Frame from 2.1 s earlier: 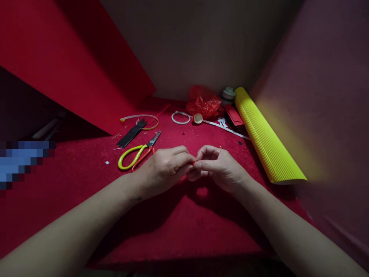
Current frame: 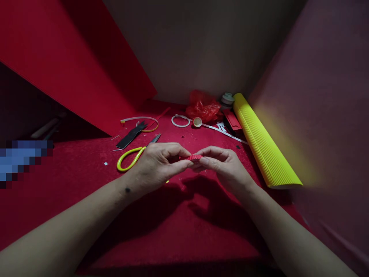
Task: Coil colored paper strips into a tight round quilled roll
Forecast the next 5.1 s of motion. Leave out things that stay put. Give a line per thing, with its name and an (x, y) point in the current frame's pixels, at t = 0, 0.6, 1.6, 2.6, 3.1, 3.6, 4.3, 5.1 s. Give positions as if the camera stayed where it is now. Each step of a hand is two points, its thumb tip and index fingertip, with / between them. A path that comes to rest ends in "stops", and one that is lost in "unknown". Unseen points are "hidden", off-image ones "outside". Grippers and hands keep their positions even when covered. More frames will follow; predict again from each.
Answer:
left hand: (193, 162)/(192, 163) (194, 166)/(193, 169) (194, 165)/(184, 166) (194, 163)/(184, 170) (194, 162)/(183, 168) (192, 160)/(183, 167) (193, 164)/(187, 173) (194, 162)/(190, 180)
right hand: (199, 162)/(197, 159) (194, 172)/(191, 163) (191, 169)/(189, 166) (189, 169)/(187, 166) (191, 169)/(189, 163) (191, 168)/(189, 163) (194, 169)/(194, 161) (196, 169)/(194, 160)

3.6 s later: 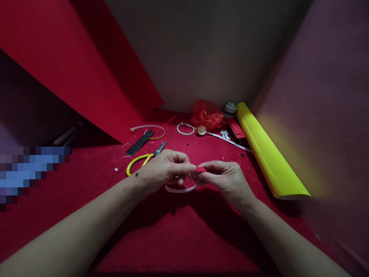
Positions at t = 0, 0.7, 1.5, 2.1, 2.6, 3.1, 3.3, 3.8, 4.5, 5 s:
red corrugated paper strip: (200, 170) (200, 170) (203, 169) (203, 178) (200, 176) (201, 171) (201, 170) (203, 167) (203, 169) (203, 173)
left hand: (197, 167)/(189, 174) (198, 171)/(192, 180) (199, 169)/(195, 186) (201, 177)/(192, 185) (200, 177)/(192, 185) (196, 173)/(193, 179) (196, 173)/(194, 178) (199, 171)/(193, 176) (201, 170)/(200, 182) (204, 175)/(199, 181)
right hand: (197, 175)/(194, 170) (199, 176)/(199, 169) (201, 176)/(200, 167) (196, 177)/(191, 177) (198, 179)/(189, 176) (202, 177)/(198, 171) (202, 176)/(197, 170) (204, 172)/(201, 165) (203, 174)/(201, 165) (201, 177)/(193, 170)

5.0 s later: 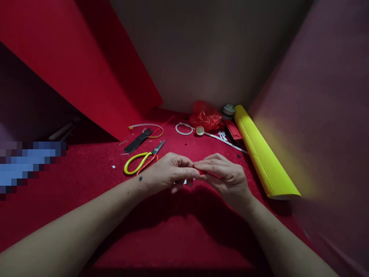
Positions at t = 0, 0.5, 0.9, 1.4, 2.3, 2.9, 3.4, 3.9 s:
left hand: (202, 174)/(197, 180) (199, 175)/(194, 181) (196, 176)/(192, 182) (196, 175)/(193, 180) (196, 174)/(192, 180) (196, 170)/(194, 175) stops
right hand: (199, 176)/(192, 169) (196, 175)/(190, 172) (199, 177)/(193, 171) (198, 177)/(195, 169) (194, 178)/(189, 171) (198, 173)/(195, 166) (200, 173)/(198, 165) (202, 173)/(203, 165)

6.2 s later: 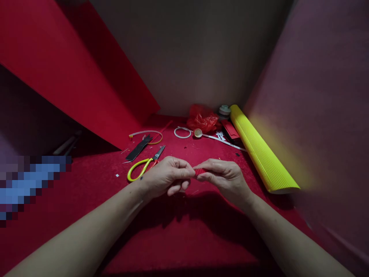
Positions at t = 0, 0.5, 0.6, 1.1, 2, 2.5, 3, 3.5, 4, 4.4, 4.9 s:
red corrugated paper strip: (199, 172) (199, 169) (198, 168) (200, 170) (195, 166) (186, 172) (192, 169) (195, 168) (193, 168) (192, 169) (191, 172)
left hand: (196, 173)/(191, 180) (196, 170)/(192, 179) (196, 170)/(193, 179) (196, 171)/(192, 181) (192, 169)/(187, 178) (186, 146)/(186, 151) (61, 156)/(73, 157) (193, 159)/(191, 155) (214, 165)/(220, 151) (97, 166)/(97, 142) unknown
right hand: (197, 177)/(192, 172) (198, 173)/(193, 167) (198, 173)/(192, 166) (197, 175)/(193, 167) (200, 165)/(196, 164) (197, 167)/(193, 167) (200, 164)/(198, 164) (204, 163)/(199, 164) (202, 165)/(199, 165) (201, 165)/(197, 165) (200, 167)/(196, 166)

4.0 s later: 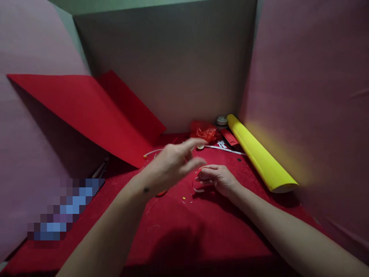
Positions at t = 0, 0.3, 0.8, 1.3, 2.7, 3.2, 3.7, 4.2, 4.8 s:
left hand: (204, 171)/(209, 160) (129, 180)/(127, 165) unknown

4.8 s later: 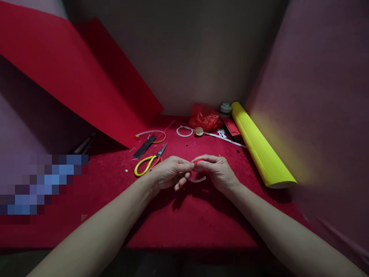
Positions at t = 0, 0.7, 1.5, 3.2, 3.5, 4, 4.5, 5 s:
red corrugated paper strip: (196, 164) (200, 165) (195, 162) (196, 161) (197, 159) (198, 156) (200, 156) (201, 154)
small white glue bottle: hidden hidden hidden hidden (158, 150) (184, 158) (186, 163) (188, 160)
left hand: (197, 166)/(191, 175) (199, 165)/(196, 176) (190, 171)/(187, 171) unknown
right hand: (197, 165)/(195, 164) (198, 168)/(196, 168) (199, 161)/(197, 161) (199, 160)/(198, 159) (201, 158)/(199, 158) (202, 155)/(200, 156) stops

